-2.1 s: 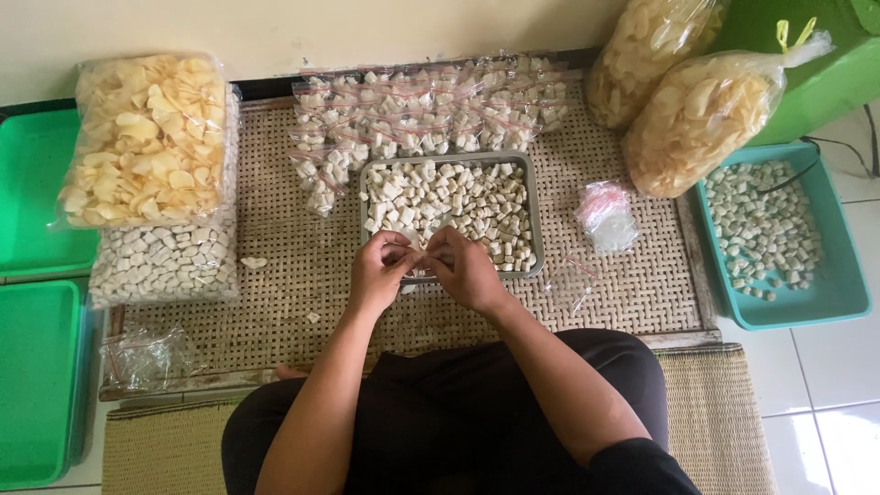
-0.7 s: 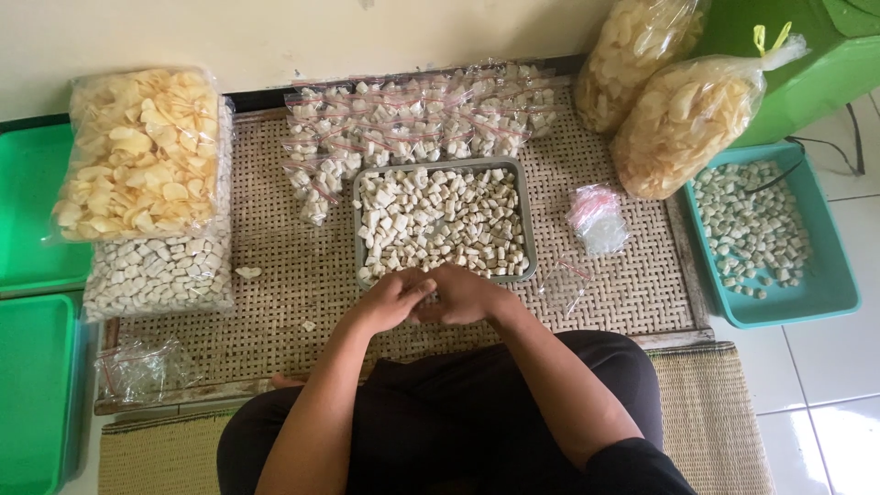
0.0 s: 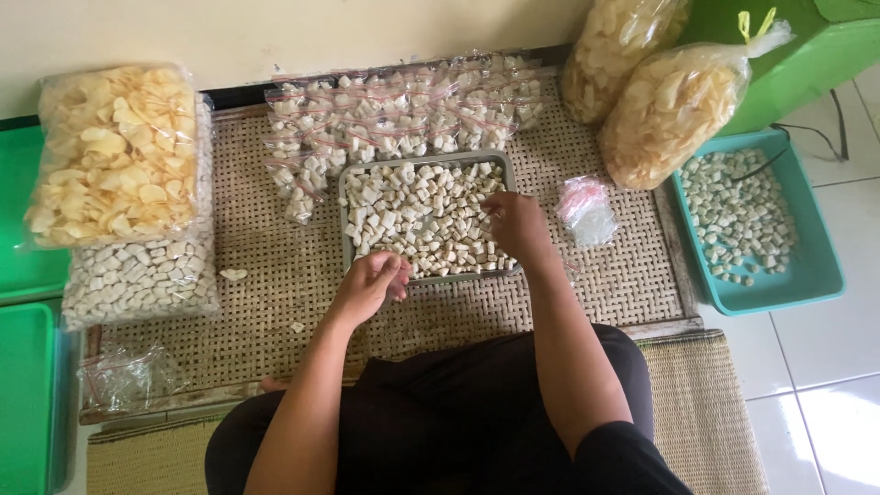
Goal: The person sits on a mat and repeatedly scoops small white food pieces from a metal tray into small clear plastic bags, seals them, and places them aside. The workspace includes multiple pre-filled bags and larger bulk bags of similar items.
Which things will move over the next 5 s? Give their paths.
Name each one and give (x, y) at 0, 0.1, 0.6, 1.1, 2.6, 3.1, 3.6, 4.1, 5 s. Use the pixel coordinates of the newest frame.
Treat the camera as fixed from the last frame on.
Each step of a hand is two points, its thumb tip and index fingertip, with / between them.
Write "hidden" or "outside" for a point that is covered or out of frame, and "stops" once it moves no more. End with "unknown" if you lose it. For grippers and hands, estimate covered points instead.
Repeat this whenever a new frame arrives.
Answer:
small clear zip bag with red seal: (396, 282) (396, 281) (391, 286) (388, 300) (372, 267) (333, 252) (369, 267) (373, 283) (329, 243)
left hand: (398, 256)/(407, 267) (398, 254)/(408, 266) (381, 246)/(414, 270) (399, 256)/(412, 289) (327, 234)/(390, 242) (276, 232)/(345, 221) (333, 227)/(390, 244) (358, 238)/(394, 273) (289, 221)/(339, 214)
right hand: (491, 220)/(480, 208) (504, 226)/(492, 219) (430, 226)/(423, 215) (404, 293)/(400, 297) (463, 238)/(456, 235) (367, 298)/(363, 297) (373, 240)/(374, 227) (375, 278)/(375, 272) (413, 269)/(411, 266)

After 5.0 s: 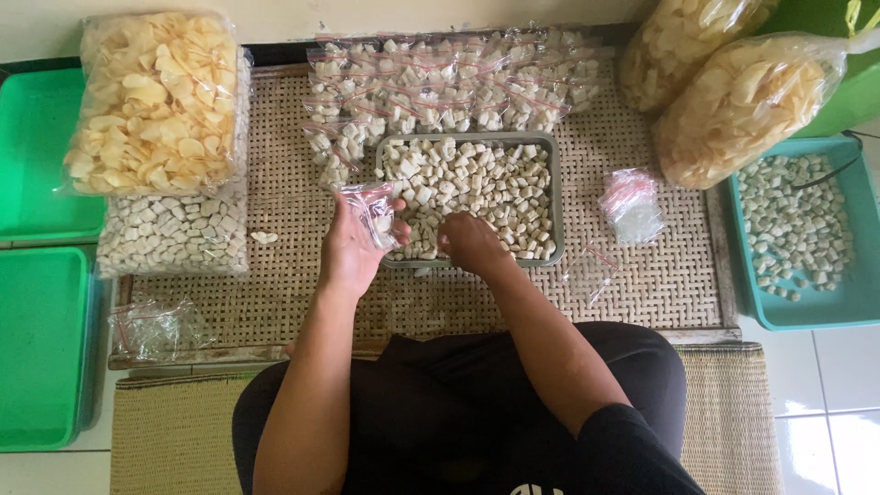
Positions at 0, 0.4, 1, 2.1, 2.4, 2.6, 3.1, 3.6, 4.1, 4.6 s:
small clear zip bag with red seal: (373, 216) (409, 229) (418, 250) (386, 217) (383, 217) (383, 214) (389, 220) (402, 230) (406, 234) (404, 242)
small white food piece: hidden hidden hidden hidden hidden hidden hidden (428, 192) (429, 218) (420, 221)
left hand: (335, 190)/(385, 187) (381, 196)/(420, 203) (391, 207)/(431, 228) (390, 202)/(405, 194) (341, 189)/(390, 181) (332, 194)/(392, 184) (334, 197)/(402, 188) (369, 203)/(422, 210) (379, 205)/(428, 214) (381, 209)/(426, 229)
right hand: (445, 249)/(444, 247) (432, 193)/(432, 188) (418, 236)/(415, 230) (458, 248)/(458, 237) (461, 235)/(450, 226) (460, 237)/(453, 230) (434, 240)/(426, 243) (432, 207)/(436, 191) (426, 227)/(427, 214) (401, 248)/(402, 225)

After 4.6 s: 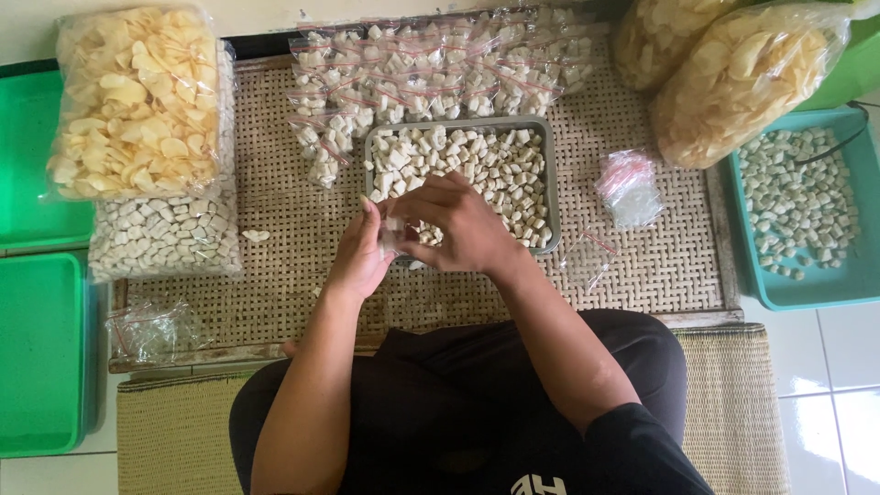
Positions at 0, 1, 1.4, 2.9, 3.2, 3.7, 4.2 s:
small clear zip bag with red seal: (392, 237) (394, 242) (398, 238) (372, 216) (373, 216) (406, 231) (400, 238)
left hand: (366, 204)/(415, 222) (348, 197)/(417, 192) (379, 204)/(428, 234) (322, 191)/(392, 191) (333, 190)/(392, 189) (385, 198)/(429, 218) (376, 203)/(423, 228)
right hand: (386, 244)/(386, 220) (394, 233)/(400, 229) (399, 227)/(403, 222) (450, 223)/(449, 207) (447, 214)/(447, 211) (423, 207)/(417, 197) (396, 211)/(395, 218)

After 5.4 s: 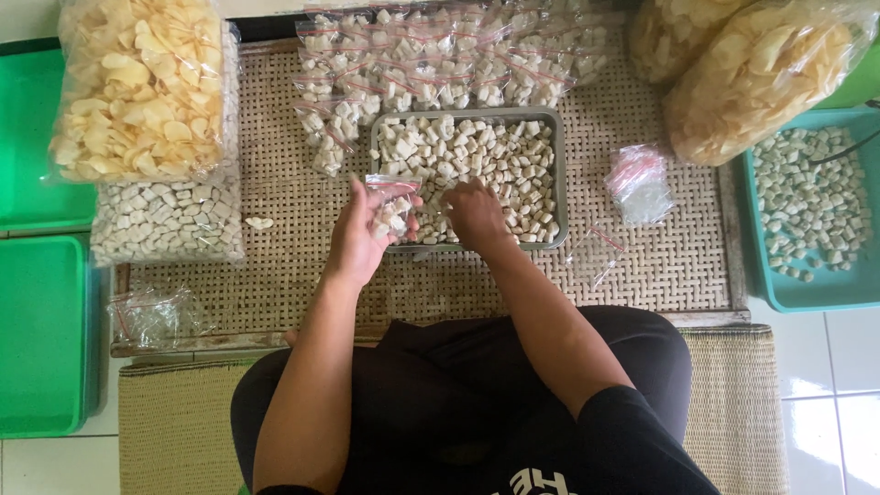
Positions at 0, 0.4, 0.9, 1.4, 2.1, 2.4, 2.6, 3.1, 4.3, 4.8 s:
small clear zip bag with red seal: (392, 208) (400, 212) (399, 222) (406, 221) (381, 198) (375, 195) (375, 195) (381, 199) (384, 208) (400, 220)
left hand: (350, 176)/(412, 187) (376, 180)/(416, 198) (384, 186)/(412, 205) (380, 192)/(421, 215) (365, 181)/(401, 192) (359, 176)/(398, 185) (359, 177)/(400, 185) (360, 180)/(403, 186) (342, 182)/(402, 183) (379, 186)/(420, 204)
right hand: (450, 215)/(446, 207) (430, 176)/(435, 162) (402, 202)/(399, 203) (411, 206)/(409, 199) (454, 203)/(446, 194) (459, 212)/(453, 202) (450, 205)/(439, 205) (452, 216)/(441, 209) (448, 213)/(440, 203) (406, 200)/(405, 197)

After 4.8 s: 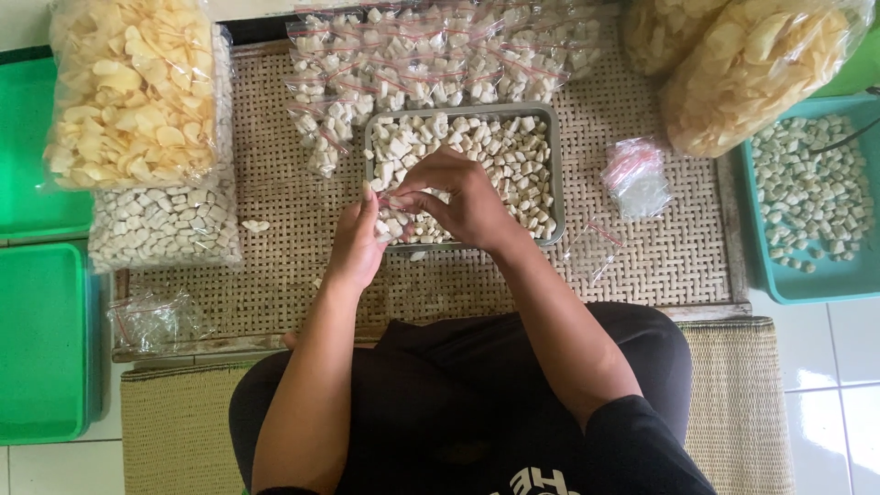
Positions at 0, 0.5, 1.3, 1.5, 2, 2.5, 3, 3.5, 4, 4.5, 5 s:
small clear zip bag with red seal: (392, 219) (396, 223) (373, 208) (377, 209) (391, 218) (393, 225) (396, 225) (372, 208) (381, 212) (390, 213) (390, 223)
left hand: (369, 185)/(412, 202) (379, 193)/(417, 215) (374, 185)/(400, 191) (366, 182)/(402, 188) (365, 184)/(411, 197) (380, 194)/(413, 209) (424, 223)/(426, 218) (391, 201)/(398, 194) (340, 184)/(395, 187) (360, 185)/(406, 195) (367, 189)/(408, 203)
right hand: (396, 199)/(394, 195) (393, 211)/(398, 207) (450, 212)/(440, 208) (452, 212)/(446, 207) (415, 177)/(422, 168) (395, 223)/(394, 210) (412, 197)/(402, 197) (460, 207)/(455, 205) (454, 213)/(450, 209) (427, 168)/(427, 154) (392, 210)/(387, 205)

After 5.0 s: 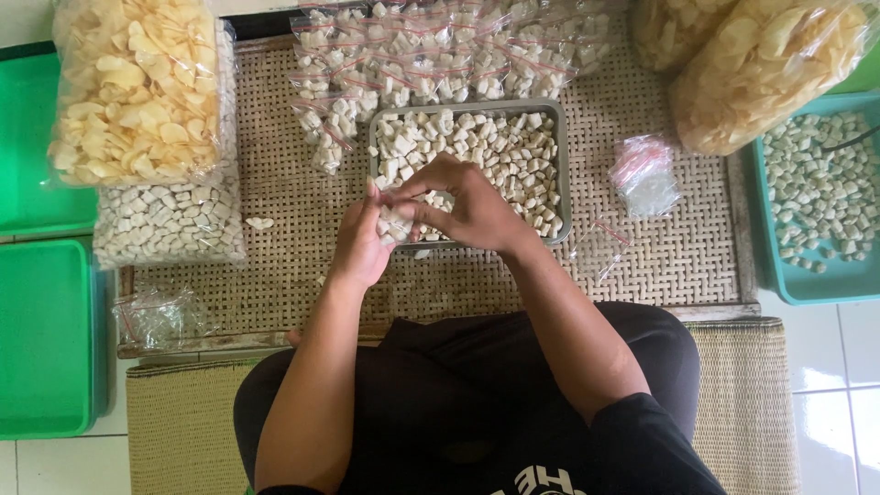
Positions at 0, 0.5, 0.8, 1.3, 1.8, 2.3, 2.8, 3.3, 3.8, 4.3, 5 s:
small clear zip bag with red seal: (395, 220) (401, 223) (403, 219) (376, 200) (381, 204) (393, 213) (394, 222) (402, 223) (396, 218) (385, 207) (401, 212)
left hand: (372, 186)/(413, 200) (386, 202)/(422, 208) (423, 222)/(426, 222) (399, 190)/(404, 190) (342, 180)/(396, 180) (361, 181)/(412, 194) (368, 181)/(409, 200) (398, 199)/(424, 218) (395, 196)/(414, 210) (359, 176)/(401, 186) (390, 191)/(398, 193)
right hand: (398, 207)/(393, 203) (399, 205)/(402, 205) (414, 192)/(403, 194) (451, 208)/(433, 202) (447, 215)/(441, 207) (406, 183)/(417, 168) (388, 214)/(393, 203) (407, 200)/(397, 182) (430, 174)/(405, 168) (444, 201)/(436, 204) (404, 194)/(404, 187)

